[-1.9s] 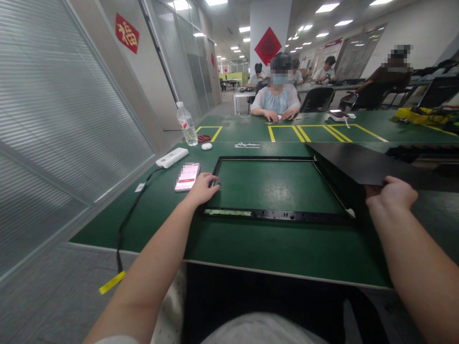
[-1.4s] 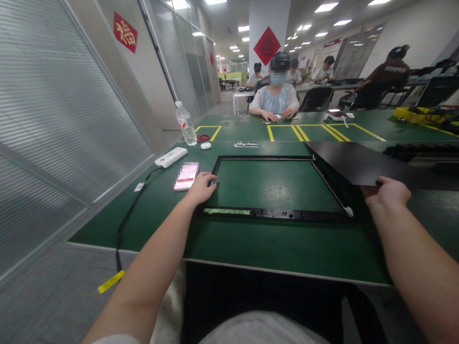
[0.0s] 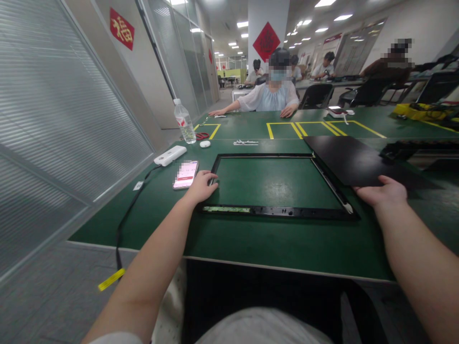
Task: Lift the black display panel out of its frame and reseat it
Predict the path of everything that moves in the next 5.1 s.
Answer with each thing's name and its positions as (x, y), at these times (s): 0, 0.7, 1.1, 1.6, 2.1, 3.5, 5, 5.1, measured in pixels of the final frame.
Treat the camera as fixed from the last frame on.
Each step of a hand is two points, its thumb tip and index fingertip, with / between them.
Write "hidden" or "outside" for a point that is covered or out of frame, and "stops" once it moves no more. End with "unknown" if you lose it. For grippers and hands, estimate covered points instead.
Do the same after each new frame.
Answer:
black display panel: (359, 161) (361, 157) (363, 155) (323, 155) (301, 162) (263, 172) (270, 177) (270, 177)
left hand: (217, 184)/(218, 179) (212, 185)/(219, 178) (213, 188)/(219, 177) (212, 176)/(211, 170) (199, 158)/(211, 160) (205, 166)/(208, 157) (216, 172)/(217, 162) (216, 172)/(218, 162)

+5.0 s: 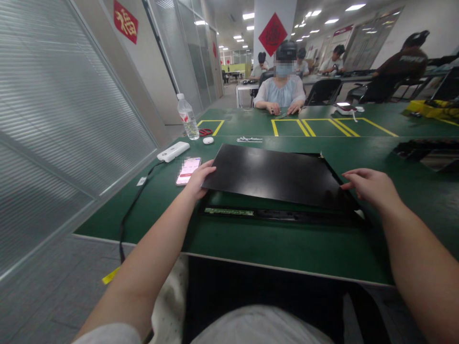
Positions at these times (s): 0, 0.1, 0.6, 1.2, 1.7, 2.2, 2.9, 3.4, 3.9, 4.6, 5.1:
left hand: (218, 169)/(220, 159) (218, 170)/(220, 160) (218, 171)/(220, 162) (220, 173)/(220, 165) (220, 173)/(217, 166) (221, 180)/(215, 174) (220, 182)/(219, 180) stops

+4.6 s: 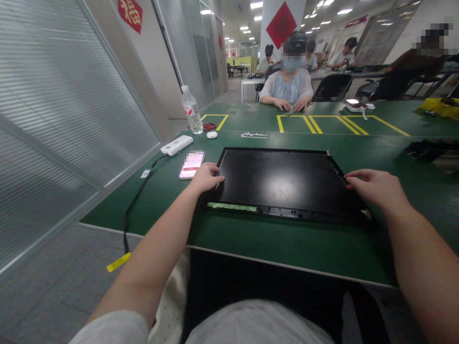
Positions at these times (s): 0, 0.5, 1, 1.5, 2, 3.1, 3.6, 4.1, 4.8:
left hand: (223, 178)/(222, 173) (224, 178)/(222, 173) (224, 178)/(223, 172) (223, 178)/(224, 171) (224, 178)/(224, 171) (222, 175)/(222, 167) (218, 174)/(219, 171) (217, 174)/(221, 174) (222, 165)/(221, 159)
right hand: (350, 180)/(345, 181) (350, 179)/(345, 180) (349, 180)/(345, 181) (342, 179)/(342, 177) (319, 208)/(311, 177) (340, 178)/(343, 169) (346, 185)/(342, 178) (351, 189)/(340, 179) (351, 189)/(341, 179)

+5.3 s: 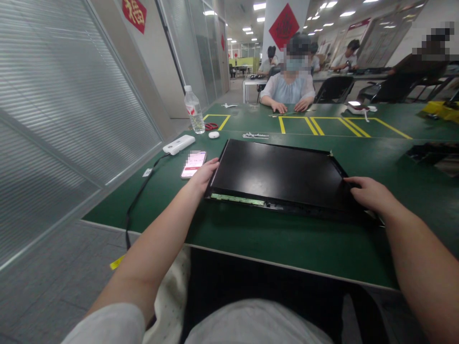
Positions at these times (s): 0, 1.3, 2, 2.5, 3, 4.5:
black display panel: (281, 175) (282, 176) (282, 177) (281, 176) (283, 168) (339, 158)
left hand: (225, 163)/(219, 158) (223, 172)/(224, 162) (230, 171)/(222, 167) (229, 170)/(223, 165) (226, 163)/(222, 156) (220, 173)/(221, 164)
right hand: (351, 190)/(343, 181) (353, 191)/(342, 181) (352, 192)/(341, 182) (349, 192)/(340, 181) (344, 179)/(344, 177) (401, 163)/(382, 152)

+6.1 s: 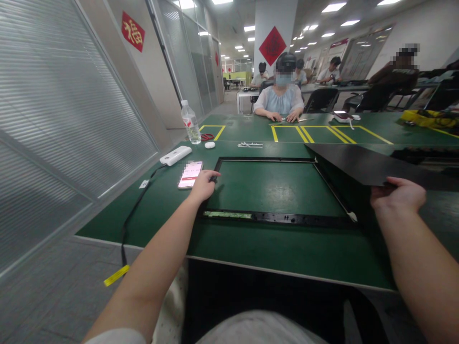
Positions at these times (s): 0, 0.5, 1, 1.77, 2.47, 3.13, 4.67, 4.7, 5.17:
black display panel: (377, 165) (373, 167) (370, 169) hidden hidden (319, 166) (265, 179) (265, 179) (261, 173)
left hand: (210, 184)/(221, 175) (212, 184)/(221, 176) (214, 184)/(221, 177) (215, 184)/(221, 177) (215, 183)/(220, 176) (214, 166)/(216, 164) (206, 167)/(208, 165) (206, 167)/(207, 165) (201, 163)/(203, 161)

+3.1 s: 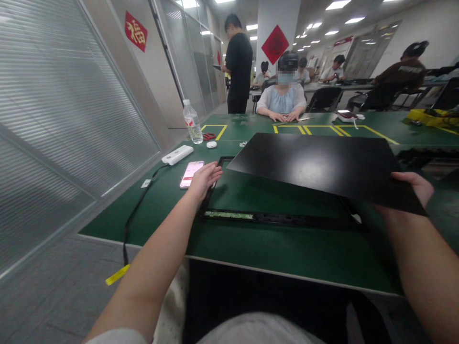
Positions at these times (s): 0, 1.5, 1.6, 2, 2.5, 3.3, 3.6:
black display panel: (323, 166) (268, 179) (268, 180) (263, 173) (260, 175) (269, 178) (271, 180)
left hand: (215, 165)/(218, 164) (208, 167)/(209, 165) (207, 167)/(209, 164) (203, 163)/(205, 160) (204, 164)/(205, 162) (215, 168)/(218, 165) (220, 169)/(221, 168)
right hand: (391, 174)/(390, 162) (329, 185)/(331, 184) (328, 185)/(330, 184) (330, 187)/(329, 178) (339, 181)/(336, 174) (342, 179)/(340, 179) (344, 179)/(341, 180)

